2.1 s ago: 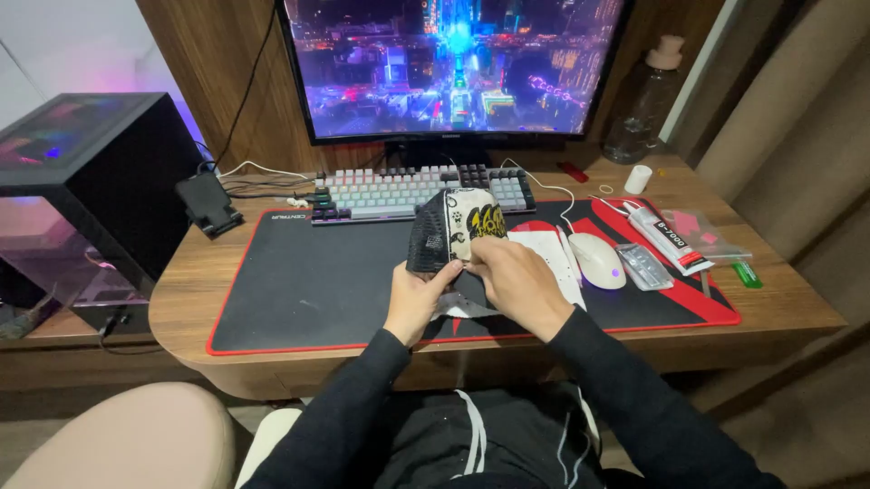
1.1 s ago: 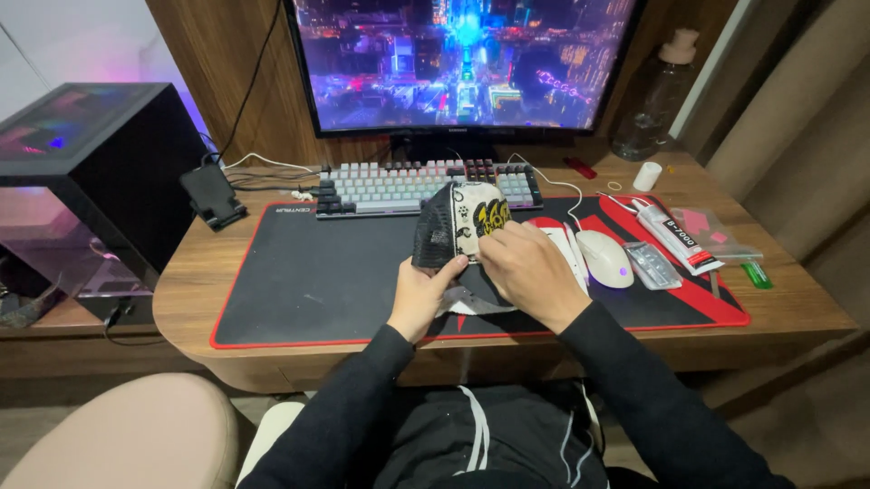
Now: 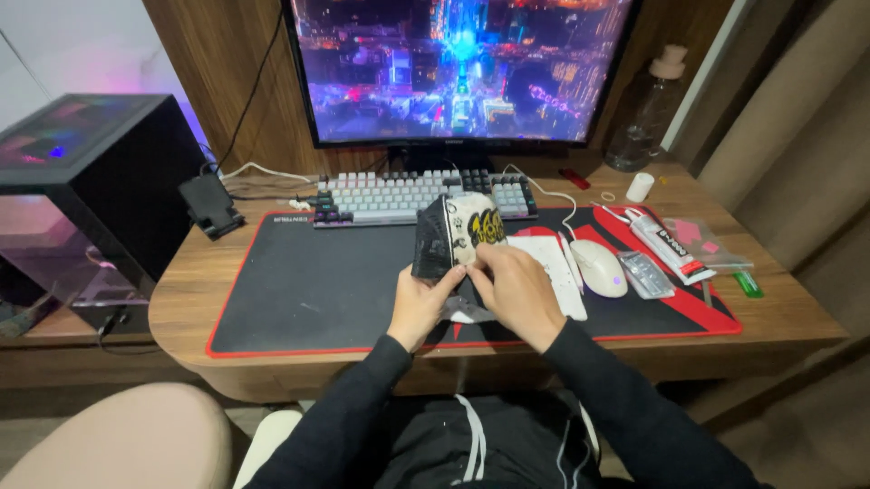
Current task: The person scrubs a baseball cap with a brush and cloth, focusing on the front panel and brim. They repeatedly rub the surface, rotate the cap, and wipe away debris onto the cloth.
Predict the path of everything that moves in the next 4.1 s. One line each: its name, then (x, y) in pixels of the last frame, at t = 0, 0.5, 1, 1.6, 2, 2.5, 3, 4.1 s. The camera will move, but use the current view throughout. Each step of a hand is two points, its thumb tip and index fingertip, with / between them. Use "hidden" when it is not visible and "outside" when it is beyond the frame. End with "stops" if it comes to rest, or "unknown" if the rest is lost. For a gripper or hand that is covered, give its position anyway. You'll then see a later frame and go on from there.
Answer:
left hand: (468, 264)/(461, 263) (470, 260)/(463, 262) (468, 266)/(458, 262) (467, 268)/(455, 263) (466, 262)/(454, 263) (467, 259)/(456, 261) (464, 255)/(454, 260) (435, 241)/(430, 249)
right hand: (474, 271)/(482, 279) (477, 268)/(484, 276) (471, 272)/(480, 268) (472, 270)/(477, 267) (472, 269)/(477, 275) (473, 259)/(477, 265) (501, 236)/(503, 229) (545, 263)/(545, 261)

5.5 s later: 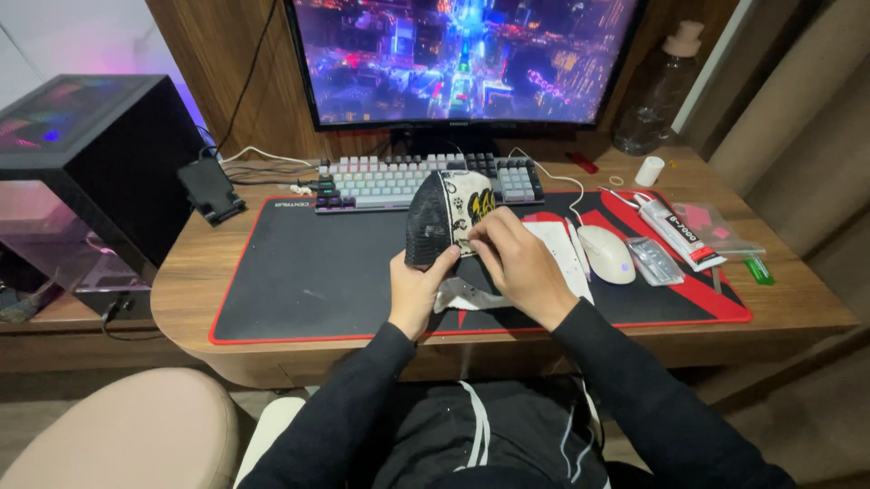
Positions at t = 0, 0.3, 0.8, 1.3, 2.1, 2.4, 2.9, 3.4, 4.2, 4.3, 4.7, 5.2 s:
right hand: (475, 241)/(471, 237) (472, 238)/(466, 236) (468, 233)/(468, 233) (464, 239)/(479, 245) (465, 238)/(478, 240) (479, 236)/(488, 236) (479, 245)/(482, 245) (476, 247)/(482, 252) (476, 256)/(481, 258) stops

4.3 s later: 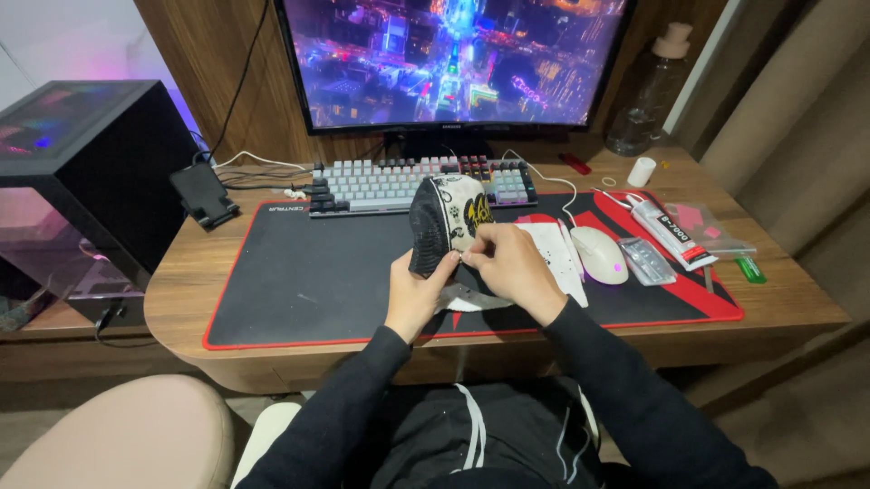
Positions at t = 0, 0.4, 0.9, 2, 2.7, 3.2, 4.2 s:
black and cream baseball cap with yellow logo: (455, 230) (454, 229) (454, 229) (455, 228) (431, 222) (434, 228) (442, 225)
left hand: (454, 256)/(449, 260) (451, 253)/(448, 259) (454, 249)/(448, 257) (470, 266)/(446, 254) (413, 234)/(411, 250) (417, 235)/(416, 252) (423, 236)/(438, 262)
right hand: (468, 260)/(475, 260) (463, 252)/(471, 259) (462, 255)/(469, 260) (471, 267)/(488, 265) (535, 248)/(553, 241) (548, 246)/(537, 243) (463, 247)/(463, 244)

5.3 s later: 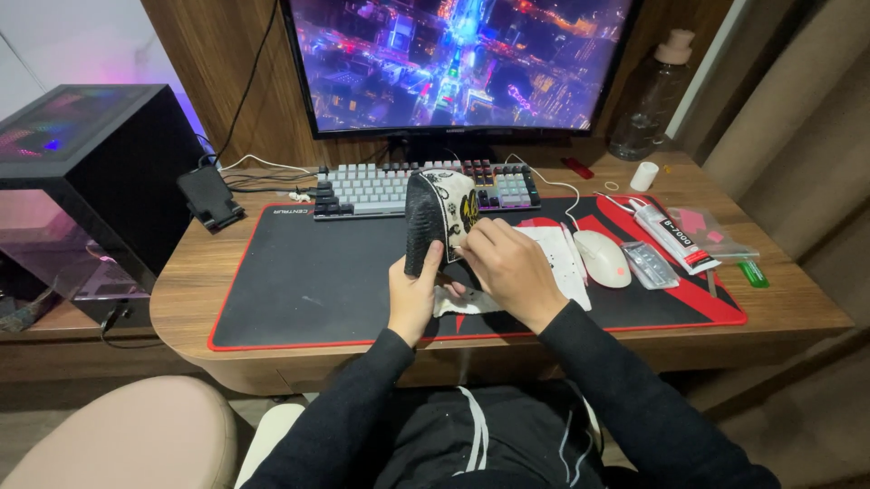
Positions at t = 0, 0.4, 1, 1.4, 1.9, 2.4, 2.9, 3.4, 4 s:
left hand: (438, 242)/(452, 265) (441, 241)/(454, 264) (450, 248)/(459, 266) (443, 241)/(449, 263) (418, 235)/(429, 258) (422, 235)/(433, 259) (428, 236)/(442, 260) (444, 247)/(447, 261) (456, 252)/(454, 266)
right hand: (465, 246)/(471, 254) (462, 245)/(470, 254) (467, 251)/(478, 258) (474, 250)/(490, 254) (542, 251)/(556, 248) (556, 246)/(542, 242) (464, 249)/(461, 246) (459, 247)/(469, 247) (461, 252)/(470, 258)

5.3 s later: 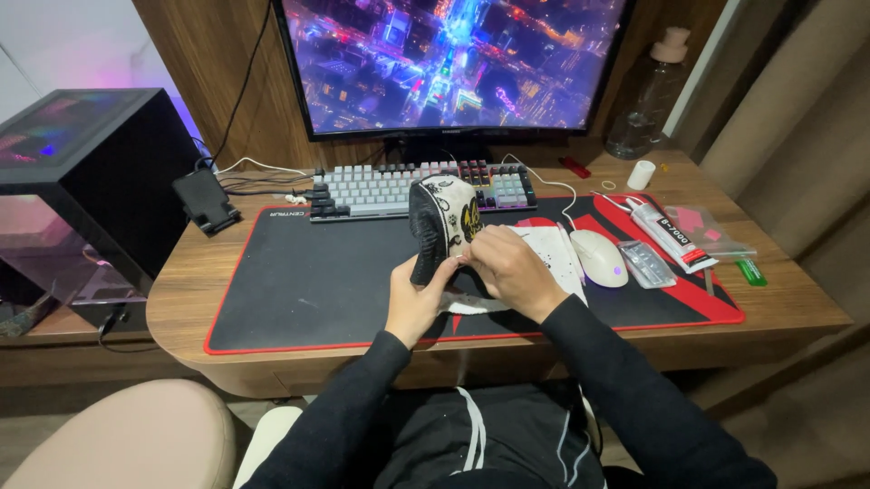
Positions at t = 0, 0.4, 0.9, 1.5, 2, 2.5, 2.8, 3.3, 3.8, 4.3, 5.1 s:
black and cream baseball cap with yellow logo: (451, 232) (454, 232) (455, 228) (446, 228) (443, 229) (445, 233) (470, 206) (546, 143) (538, 150) (485, 188) (450, 199)
left hand: (454, 260)/(455, 264) (457, 260)/(456, 265) (468, 262)/(456, 264) (459, 259)/(441, 262) (419, 235)/(424, 253) (424, 237)/(424, 255) (453, 217)/(448, 220) (480, 270)/(456, 223) (472, 263)/(461, 224) (466, 230)/(449, 190) (415, 208)/(433, 212)
right hand: (462, 254)/(476, 267) (462, 254)/(479, 266) (468, 261)/(477, 260) (467, 262)/(474, 258) (526, 243)/(545, 244) (495, 249)/(524, 249) (526, 198)/(525, 210) (585, 144)/(596, 155) (574, 150)/(582, 155) (544, 179)/(545, 181) (490, 193)/(492, 225)

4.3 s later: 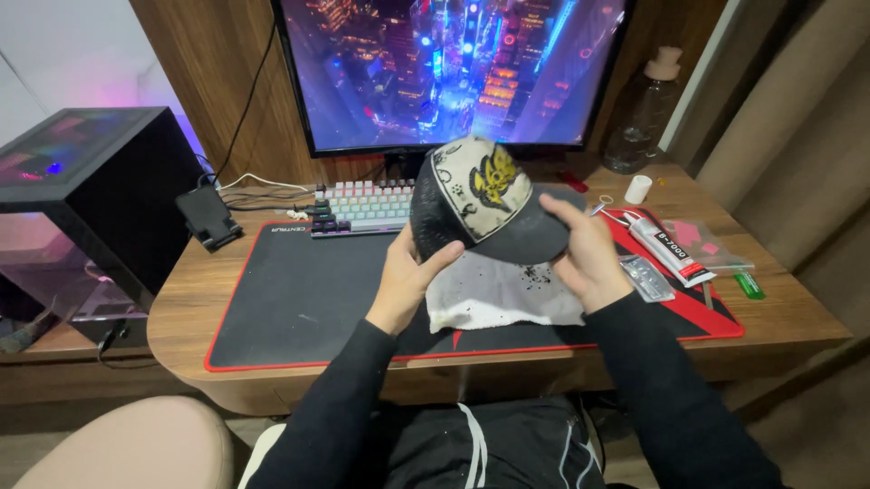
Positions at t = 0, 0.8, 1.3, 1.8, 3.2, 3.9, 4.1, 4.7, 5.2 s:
black and cream baseball cap with yellow logo: (483, 204) (448, 215) (431, 240) (448, 253) (455, 253) stops
left hand: (464, 245)/(447, 206) (413, 223)/(432, 228) (376, 230)/(400, 245) (409, 257)/(434, 277) (444, 275)/(445, 305) (444, 276)/(448, 308) (451, 276)/(452, 293) (446, 278)/(454, 306) (447, 279)/(454, 311)
right hand: (540, 194)/(541, 197) (487, 209)/(490, 240) (513, 266)/(504, 275) (461, 261)/(458, 255) (458, 265)/(468, 272) (459, 264)/(461, 263) (457, 261)/(461, 263) (455, 267)/(478, 277) (455, 267)/(475, 277)

